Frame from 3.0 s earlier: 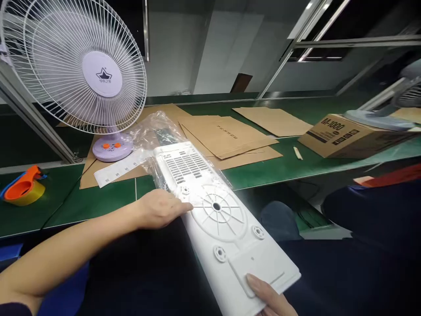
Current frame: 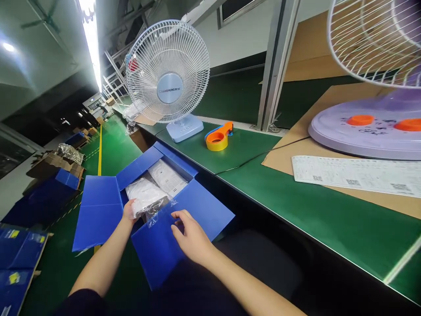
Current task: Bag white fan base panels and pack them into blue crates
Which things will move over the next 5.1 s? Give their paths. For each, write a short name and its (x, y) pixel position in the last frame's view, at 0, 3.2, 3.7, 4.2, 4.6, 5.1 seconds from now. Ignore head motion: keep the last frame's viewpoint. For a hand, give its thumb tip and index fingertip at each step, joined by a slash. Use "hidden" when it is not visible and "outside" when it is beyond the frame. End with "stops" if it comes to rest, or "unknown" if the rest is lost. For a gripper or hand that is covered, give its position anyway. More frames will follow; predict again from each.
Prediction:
white fan base panel: (145, 194) hidden (152, 185) hidden hidden hidden
clear plastic bag: (147, 198) hidden (152, 187) hidden hidden hidden
brown cardboard sheet with printed text: hidden hidden outside (199, 216) (170, 211) (160, 193)
left hand: (137, 201)/(142, 196) outside/(411, 243) (195, 180)/(201, 180) (152, 183)/(152, 189) (164, 190)/(159, 185) (167, 223)/(164, 199)
right hand: (174, 226)/(170, 219) outside unknown

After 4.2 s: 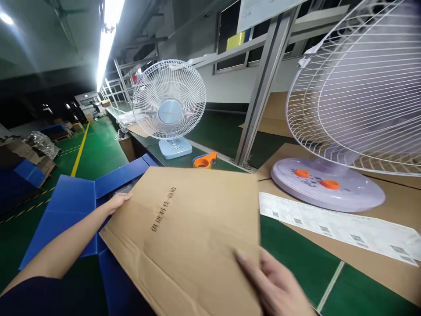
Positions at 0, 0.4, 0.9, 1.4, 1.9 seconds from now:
brown cardboard sheet with printed text: (187, 237) (154, 228) (141, 206) (137, 199) (140, 197)
left hand: (136, 194)/(135, 199) (148, 202)/(143, 196) (143, 238)/(145, 212) (140, 226)/(139, 214) (148, 216)/(149, 211)
right hand: (227, 249)/(216, 240) (174, 235)/(170, 229) (152, 242)/(150, 246) (173, 252)/(170, 254) (246, 246)/(242, 236)

